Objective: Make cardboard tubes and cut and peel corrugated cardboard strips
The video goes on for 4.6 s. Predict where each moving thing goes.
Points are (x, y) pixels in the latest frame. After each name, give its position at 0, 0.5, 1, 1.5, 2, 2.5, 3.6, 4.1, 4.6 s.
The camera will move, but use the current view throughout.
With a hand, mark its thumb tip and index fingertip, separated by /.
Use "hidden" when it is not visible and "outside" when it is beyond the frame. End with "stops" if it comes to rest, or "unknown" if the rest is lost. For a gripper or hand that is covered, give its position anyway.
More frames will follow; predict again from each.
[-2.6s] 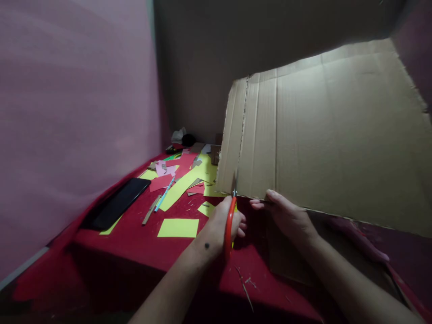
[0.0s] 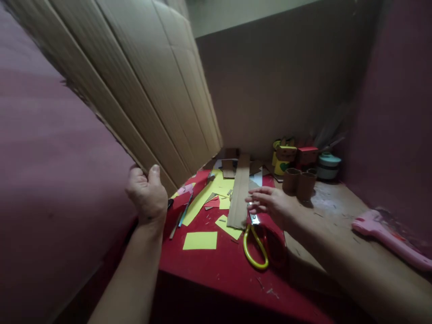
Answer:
large cardboard sheet: (138, 86) (157, 136) stops
long cardboard strip: (240, 191) (241, 192) (247, 184) (262, 163) (283, 168) (294, 173) (330, 128) (309, 152) (308, 153)
red and yellow scissors: (255, 223) (255, 223) (255, 223) (255, 223) (259, 220) (247, 228) (268, 237) (265, 236) (243, 244)
left hand: (158, 169)/(153, 180) (176, 189)/(171, 191) (190, 185)/(177, 173) (269, 193)/(261, 201) (269, 242)/(263, 228) (247, 253)/(236, 227) (256, 254)/(258, 224) (261, 255)/(264, 232) (239, 265)/(239, 239)
right hand: (250, 194)/(250, 193) (245, 175)/(246, 176) (246, 171)/(247, 168) (268, 192)/(262, 188) (285, 188)/(280, 181) (294, 197)/(288, 181) (290, 202)/(297, 187) (287, 201)/(289, 182) (286, 193)/(288, 173)

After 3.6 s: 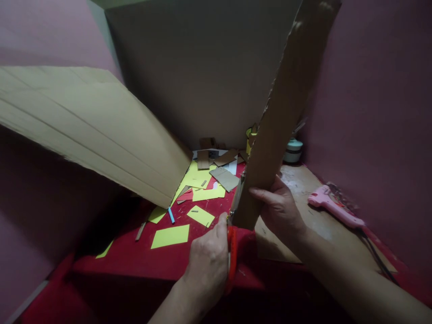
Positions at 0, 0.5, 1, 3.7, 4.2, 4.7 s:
long cardboard strip: (283, 112) (266, 138) (266, 139) (267, 154) (269, 155) (265, 157)
red and yellow scissors: (232, 225) (231, 224) (211, 235) (215, 239) (225, 236) (221, 226)
left hand: (222, 243)/(226, 213) (227, 243)/(231, 220) (207, 255)/(208, 230) (213, 257)/(215, 227) (222, 255)/(224, 224) (218, 245)/(219, 213)
right hand: (251, 189)/(257, 173) (248, 188)/(251, 169) (247, 180)/(250, 161) (253, 185)/(259, 167) (253, 186)/(258, 168) (251, 188)/(255, 169)

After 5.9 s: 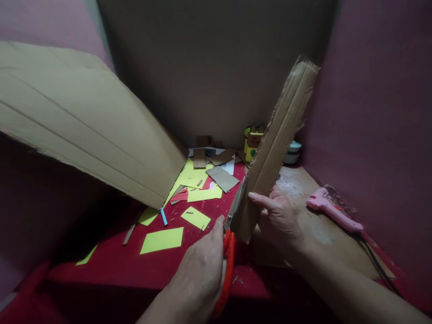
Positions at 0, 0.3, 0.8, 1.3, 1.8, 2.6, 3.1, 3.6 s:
long cardboard strip: (273, 151) (272, 153) (269, 157) (261, 161) (270, 165) (287, 157) (275, 168) (254, 199)
red and yellow scissors: (229, 229) (229, 229) (229, 228) (205, 204) (194, 208) (225, 224) (224, 230) hidden
left hand: (223, 248)/(229, 221) (224, 246)/(228, 223) (223, 248)/(231, 236) (218, 220)/(218, 214) (206, 216)/(204, 205) (208, 237)/(216, 207) (212, 244)/(217, 218) unknown
right hand: (252, 192)/(256, 170) (251, 193)/(258, 169) (249, 193)/(257, 170) (244, 193)/(246, 174) (259, 173)/(263, 167) (269, 172)/(268, 165) (264, 174)/(260, 171) (257, 179)/(256, 177)

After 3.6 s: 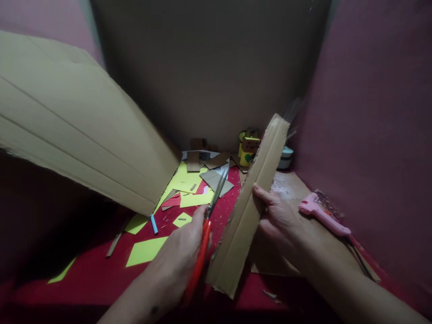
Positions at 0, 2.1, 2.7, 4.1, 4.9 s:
long cardboard strip: (249, 205) (259, 198) (257, 203) (254, 205) (253, 208)
red and yellow scissors: hidden (223, 230) (228, 228) (221, 219) (227, 223)
right hand: (252, 184)/(252, 183) (252, 194)/(253, 182) (252, 195)/(253, 183) (248, 200)/(248, 188) (245, 207)/(245, 187)

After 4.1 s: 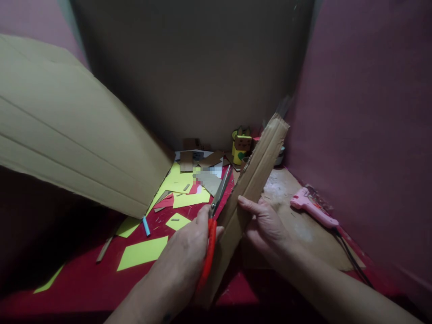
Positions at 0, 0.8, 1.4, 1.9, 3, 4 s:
long cardboard strip: (244, 202) (244, 205) (233, 220) (239, 204) (240, 211) (238, 215)
left hand: (220, 225)/(215, 219) (223, 235)/(218, 235) (218, 237)/(221, 231) (216, 232)/(214, 223) (219, 233)/(213, 239) (223, 238)/(219, 227)
right hand: (239, 198)/(239, 186) (235, 205)/(236, 185) (245, 191)/(247, 186) (248, 182)/(250, 176) (248, 188)/(249, 179) (246, 192)/(246, 184)

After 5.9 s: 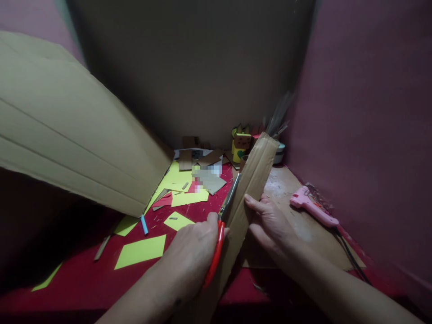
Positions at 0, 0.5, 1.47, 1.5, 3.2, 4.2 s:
long cardboard strip: (236, 223) (232, 228) (236, 237) (236, 237) (241, 237) (244, 241)
red and yellow scissors: (221, 220) (197, 204) (197, 259) (197, 261) (227, 227) (231, 224)
left hand: (228, 228)/(218, 234) (213, 215)/(210, 224) unknown
right hand: (244, 196)/(246, 182) (247, 194)/(248, 187) (264, 189)/(266, 182) (264, 189)/(266, 182) (252, 202)/(251, 189) (253, 203)/(252, 186)

